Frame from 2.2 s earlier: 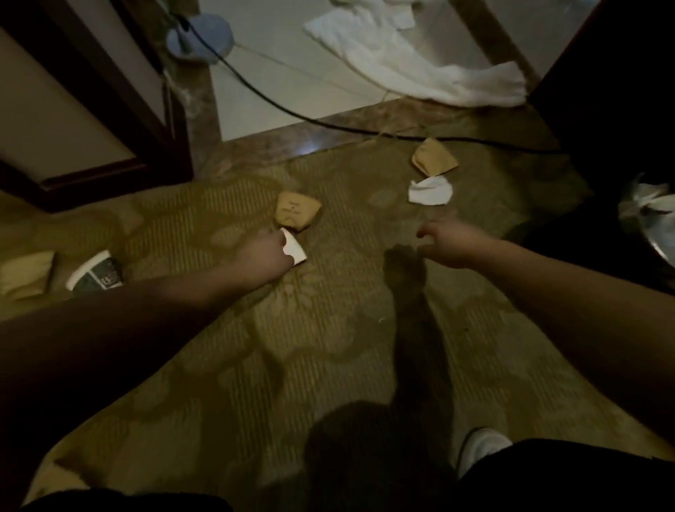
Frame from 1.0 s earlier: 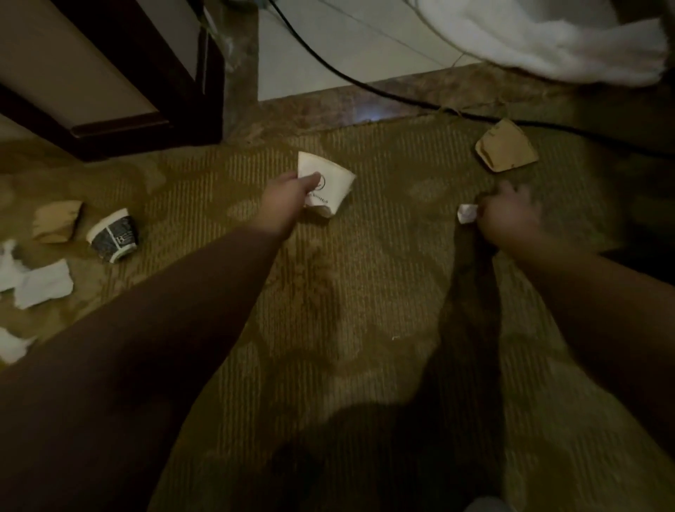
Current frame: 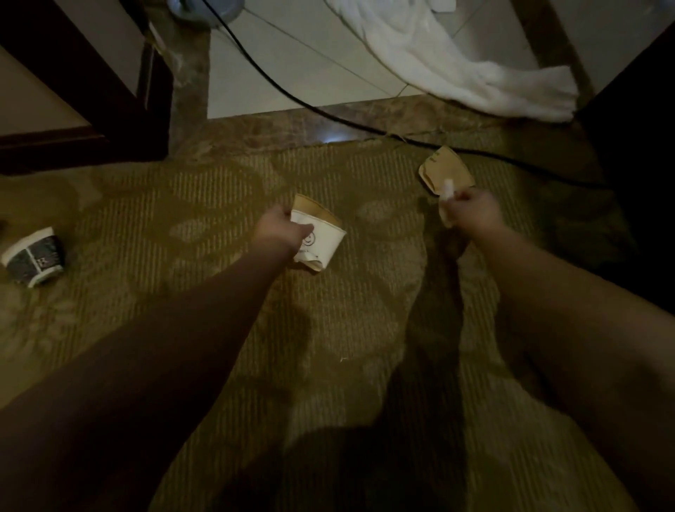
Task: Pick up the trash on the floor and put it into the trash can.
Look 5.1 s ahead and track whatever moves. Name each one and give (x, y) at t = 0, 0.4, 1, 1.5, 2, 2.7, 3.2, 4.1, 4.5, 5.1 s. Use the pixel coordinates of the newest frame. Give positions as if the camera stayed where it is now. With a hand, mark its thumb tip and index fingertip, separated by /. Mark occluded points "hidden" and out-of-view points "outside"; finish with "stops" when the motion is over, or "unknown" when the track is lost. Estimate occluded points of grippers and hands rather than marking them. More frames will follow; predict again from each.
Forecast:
flattened white smiley paper cup: (319, 241) (337, 240) (312, 247) (367, 224) outside outside outside outside hidden hidden
flattened brown paper cup: (315, 209) (339, 203) (316, 208) (377, 179) outside outside outside outside hidden hidden
small white tissue: (446, 196) (443, 182) (434, 185) (483, 244) outside outside outside hidden hidden hidden
flattened brown paper cup: (445, 171) (437, 168) (432, 178) (471, 220) outside outside outside outside hidden hidden
left hand: (312, 227)/(301, 214) (329, 225)/(325, 203) (303, 233)/(299, 212) (365, 212)/(364, 188) outside outside outside outside (459, 36)/(441, 32) outside
right hand: (444, 197)/(444, 198) (443, 156)/(442, 185) (434, 183)/(440, 182) (488, 243)/(510, 224) outside outside outside outside (610, 82)/(597, 64) (70, 284)/(83, 264)

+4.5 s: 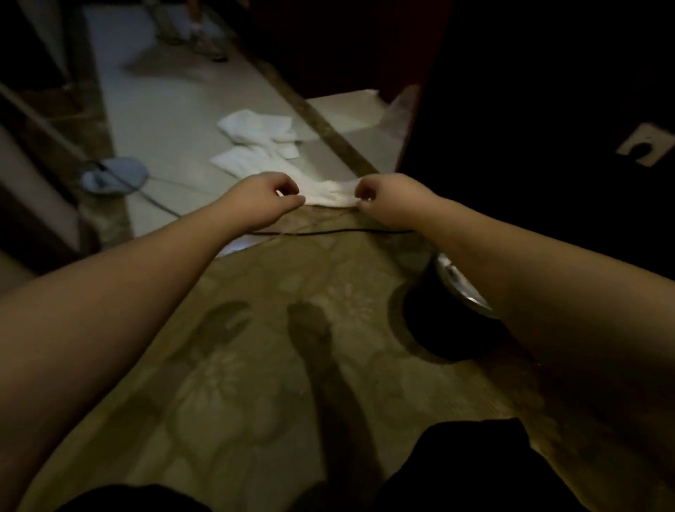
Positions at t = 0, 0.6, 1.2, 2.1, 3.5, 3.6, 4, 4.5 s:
left hand: (300, 199)/(294, 195) outside outside outside outside outside outside outside
right hand: (351, 201)/(350, 195) (94, 382)/(93, 371) outside outside/(16, 409) outside outside outside outside

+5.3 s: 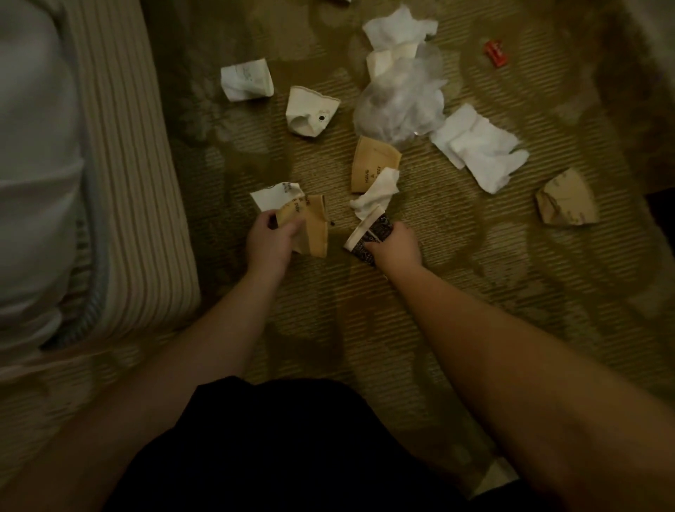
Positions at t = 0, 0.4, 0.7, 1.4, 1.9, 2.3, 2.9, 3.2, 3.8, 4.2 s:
black printed paper cup: (370, 235) (379, 242) (465, 229) hidden hidden hidden hidden hidden hidden hidden
flattened brown paper cup: (305, 224) (312, 229) (325, 248) hidden hidden hidden hidden hidden hidden hidden
square white tissue: (406, 269) (395, 279) (470, 289) hidden hidden hidden hidden hidden hidden hidden
left hand: (301, 214)/(288, 209) (305, 220)/(292, 214) (315, 229)/(294, 222) unknown
right hand: (366, 242)/(383, 231) (375, 247)/(389, 249) (464, 233)/(473, 232) unknown

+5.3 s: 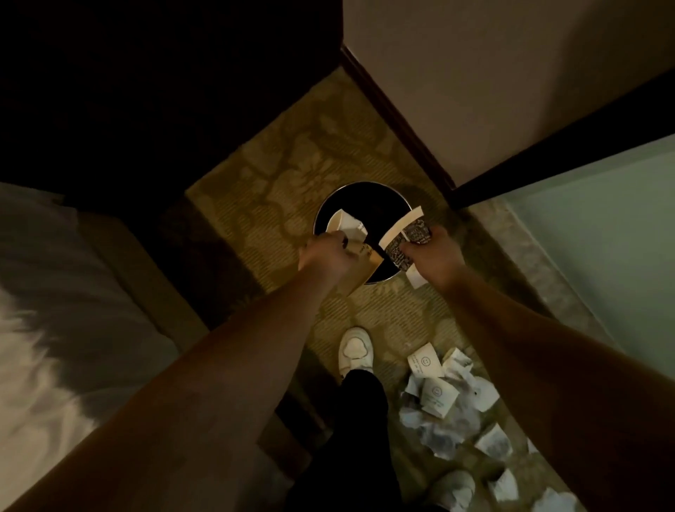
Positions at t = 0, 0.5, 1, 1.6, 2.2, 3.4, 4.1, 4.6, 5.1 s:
square white tissue: (417, 277) (368, 234) (388, 241) (388, 241) hidden hidden hidden hidden hidden
left hand: (356, 252)/(343, 241) (355, 242)/(345, 226) (391, 258)/(380, 239) unknown
right hand: (404, 244)/(419, 234) (375, 248)/(391, 230) (464, 294)/(465, 274) unknown

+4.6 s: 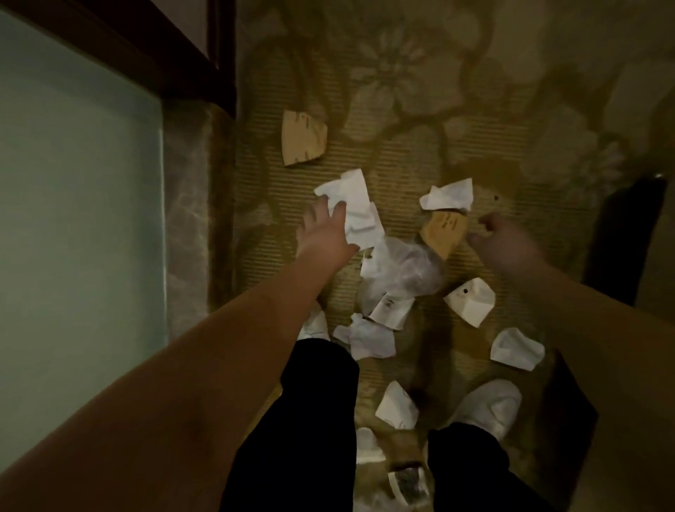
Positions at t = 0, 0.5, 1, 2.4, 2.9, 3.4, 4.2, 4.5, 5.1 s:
narrow crumpled white tissue: (448, 196) (439, 195) (427, 188) (479, 274) (462, 310) (462, 316) outside hidden hidden
large white tissue: (353, 207) (359, 216) (322, 150) (354, 267) (401, 276) (402, 272) (468, 170) hidden hidden
crumpled brown paper cup: (303, 138) (303, 138) (303, 138) (378, 262) (419, 274) (423, 270) outside hidden hidden
flattened brown paper cup: (444, 233) (444, 233) (444, 233) (502, 266) (467, 294) (469, 296) outside hidden hidden
clear crumpled plastic bag: (402, 271) (402, 271) (402, 271) (402, 271) (423, 261) (422, 261) (573, 203) hidden hidden
crushed white paper cup with dark dot: (471, 301) (471, 301) (471, 301) (471, 301) (471, 301) (483, 301) outside hidden hidden
left hand: (358, 246)/(340, 201) (364, 224)/(353, 200) (309, 150)/(313, 140) (359, 279)/(362, 264) (393, 281)/(389, 272) (402, 279)/(395, 266) (580, 271)/(474, 176) unknown
right hand: (461, 232)/(476, 219) (439, 193)/(462, 183) (438, 186)/(439, 183) (491, 268)/(496, 262) (469, 303)/(476, 292) (467, 310)/(483, 299) outside unknown

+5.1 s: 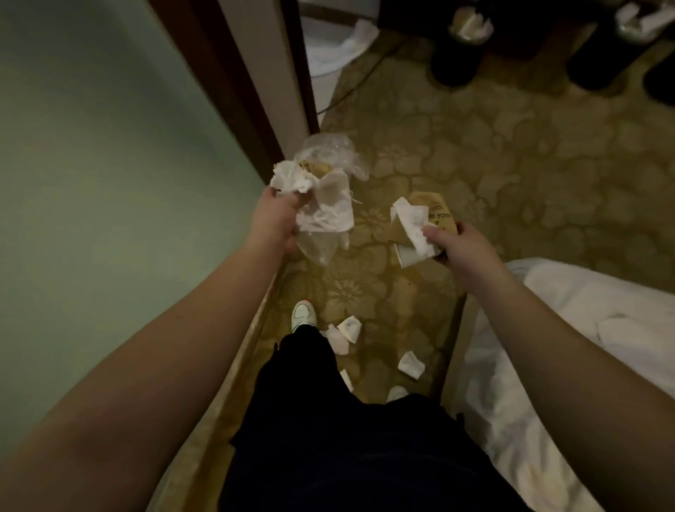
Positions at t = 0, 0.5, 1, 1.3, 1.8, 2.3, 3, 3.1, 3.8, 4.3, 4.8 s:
narrow crumpled white tissue: (413, 225) (364, 289) (228, 459) outside outside outside outside hidden hidden hidden hidden
large white tissue: (293, 178) (186, 367) outside outside outside outside outside hidden hidden hidden hidden
crumpled brown paper cup: (314, 168) (209, 336) outside outside outside hidden hidden hidden hidden hidden hidden
flattened brown paper cup: (431, 214) (389, 297) (217, 491) outside outside outside outside outside outside hidden hidden
clear crumpled plastic bag: (330, 182) (243, 323) outside outside outside outside outside outside stops
crushed white paper cup with dark dot: (408, 254) (386, 355) outside outside outside outside hidden hidden hidden hidden hidden
left hand: (314, 192)/(298, 178) (230, 369)/(205, 356) outside outside outside outside outside outside outside outside (311, 471)/(308, 461)
right hand: (421, 228)/(431, 226) (380, 298)/(389, 275) (237, 465)/(247, 421) outside outside outside outside outside outside outside (366, 461)/(372, 438)

